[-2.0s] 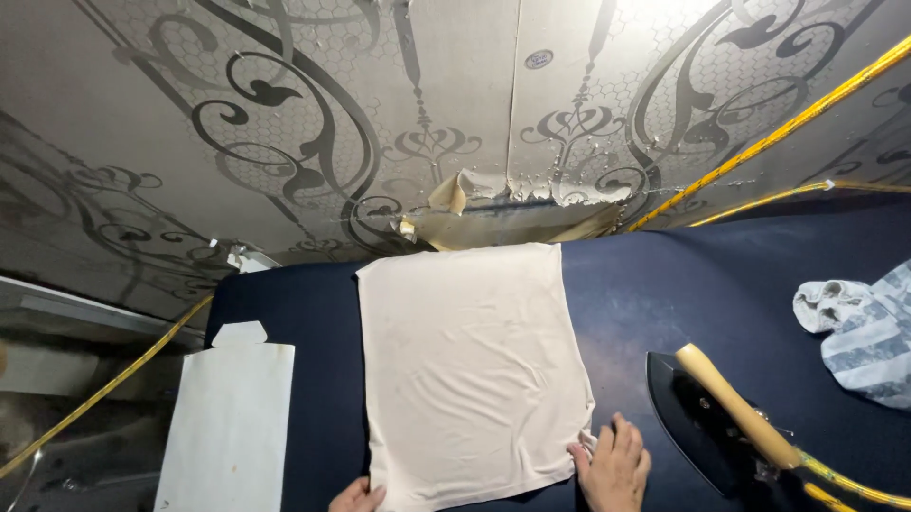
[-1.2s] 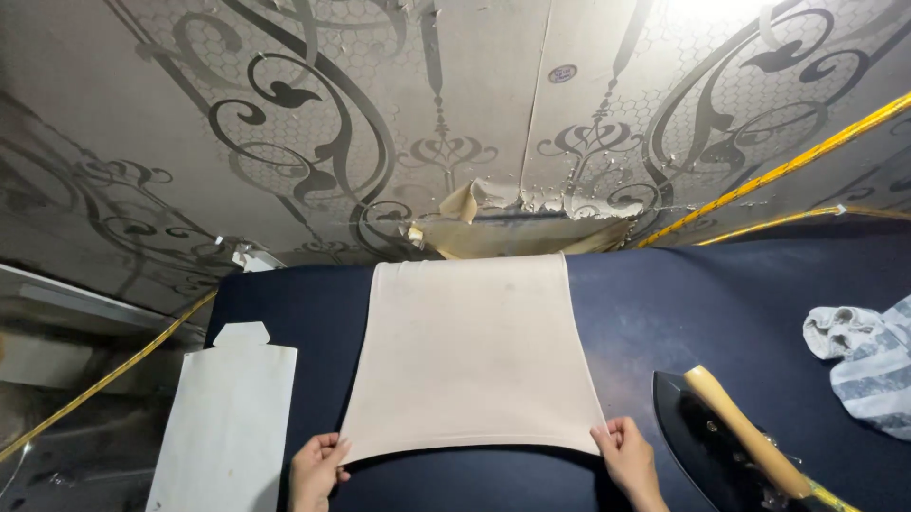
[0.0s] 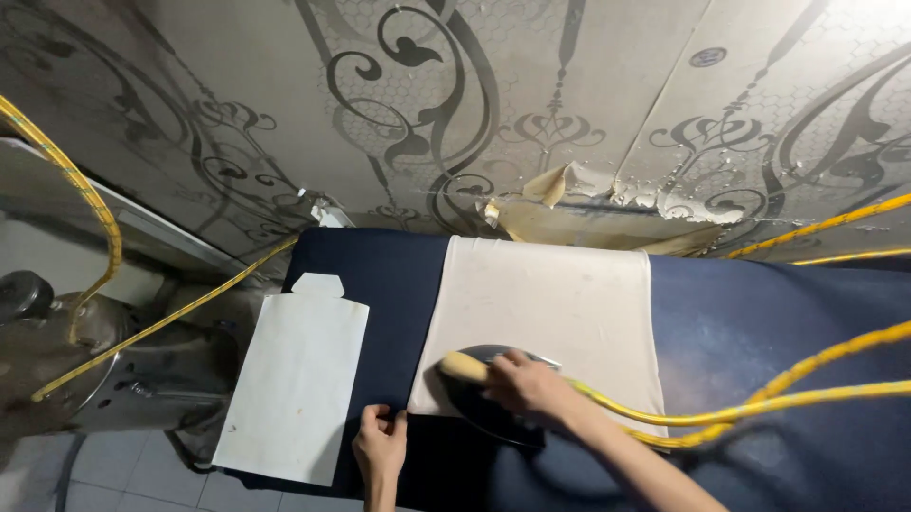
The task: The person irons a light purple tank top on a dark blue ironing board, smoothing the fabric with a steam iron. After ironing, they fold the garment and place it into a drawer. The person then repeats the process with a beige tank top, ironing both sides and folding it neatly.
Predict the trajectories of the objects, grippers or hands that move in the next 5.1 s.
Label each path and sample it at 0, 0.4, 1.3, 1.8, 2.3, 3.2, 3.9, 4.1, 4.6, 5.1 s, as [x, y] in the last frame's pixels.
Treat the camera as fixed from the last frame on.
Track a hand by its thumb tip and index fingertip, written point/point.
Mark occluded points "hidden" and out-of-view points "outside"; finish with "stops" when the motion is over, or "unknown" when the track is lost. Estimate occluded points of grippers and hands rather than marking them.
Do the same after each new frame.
beige tank top: [544, 324] [544, 324] [573, 352] [651, 362] [563, 409] [549, 392] [276, 294] [384, 385] [478, 403] [476, 394]
steam iron with wooden handle: [494, 391] [505, 399] [751, 401] [775, 420] stops
left hand: [403, 412]/[386, 413] [375, 417]/[359, 417] [460, 423]/[450, 422] [511, 417]/[522, 417] [443, 376]/[449, 359] [456, 470]/[448, 462] [245, 475]/[233, 441] unknown
right hand: [494, 395]/[499, 373] [501, 390]/[506, 375] [735, 399]/[768, 384] [599, 448]/[586, 422] [857, 474]/[830, 457] [714, 351]/[669, 337] [447, 218]/[442, 221] [528, 312]/[531, 313] [616, 290]/[618, 291] [637, 271]/[636, 265]

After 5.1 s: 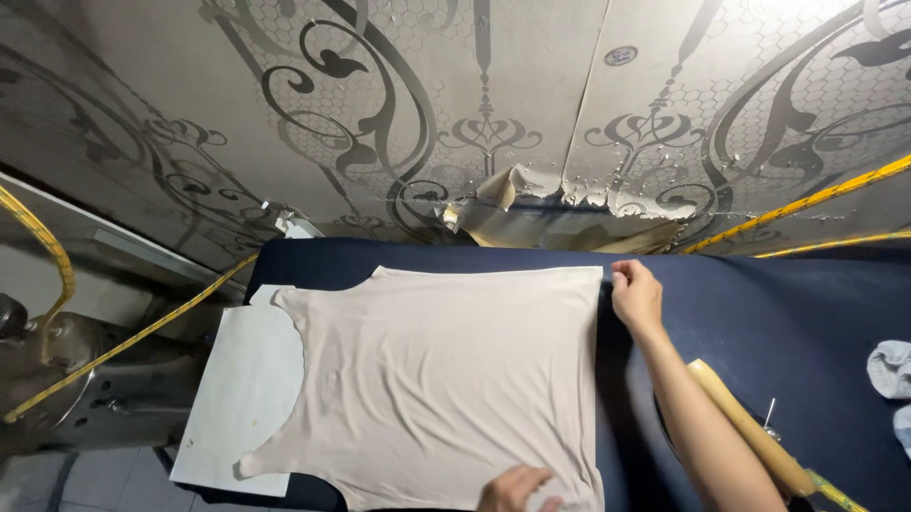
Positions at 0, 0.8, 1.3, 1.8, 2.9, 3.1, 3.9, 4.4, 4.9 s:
beige tank top: [448, 387] [472, 352] [483, 339] [465, 308] [482, 323] [486, 332] [479, 344] [490, 358] [476, 357]
left hand: [553, 499]/[546, 473] [344, 394]/[324, 361] [404, 452]/[405, 435] [380, 365]/[377, 364] [355, 371]/[349, 351] [379, 311]/[374, 298] [389, 330]/[390, 325] [348, 279]/[344, 283] [485, 358]/[473, 310]
right hand: [619, 271]/[618, 265] [608, 440]/[639, 454] [643, 490]/[644, 465] [640, 402]/[632, 391] [624, 377]/[629, 366] [631, 301]/[626, 293] [631, 347]/[627, 337] [629, 360]/[654, 367] [622, 365]/[615, 361]

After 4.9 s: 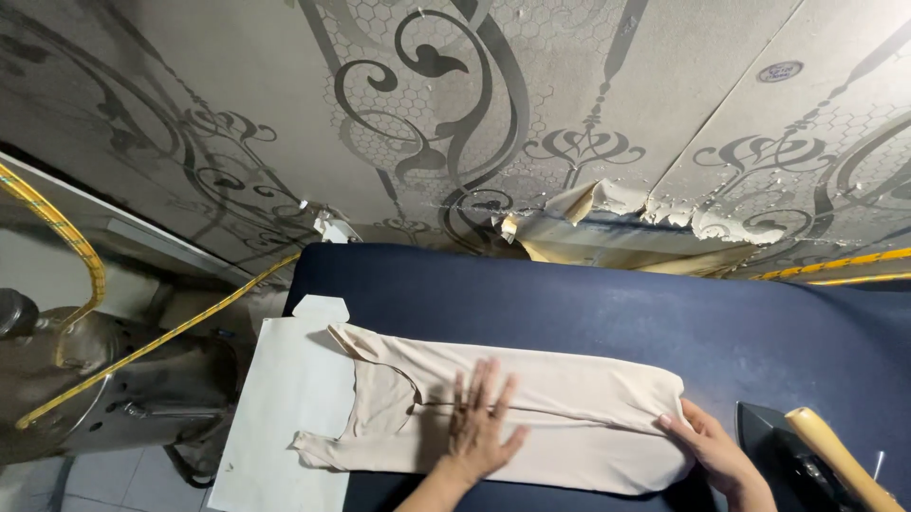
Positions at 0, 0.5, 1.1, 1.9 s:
beige tank top: [510, 417] [473, 400] [435, 398] [453, 409]
left hand: [526, 424]/[511, 372] [379, 352]/[439, 338] [369, 359]/[348, 337] [507, 357]/[505, 341]
right hand: [664, 416]/[652, 406] [492, 391]/[512, 349] [543, 408]/[554, 406] [504, 429]/[530, 409]

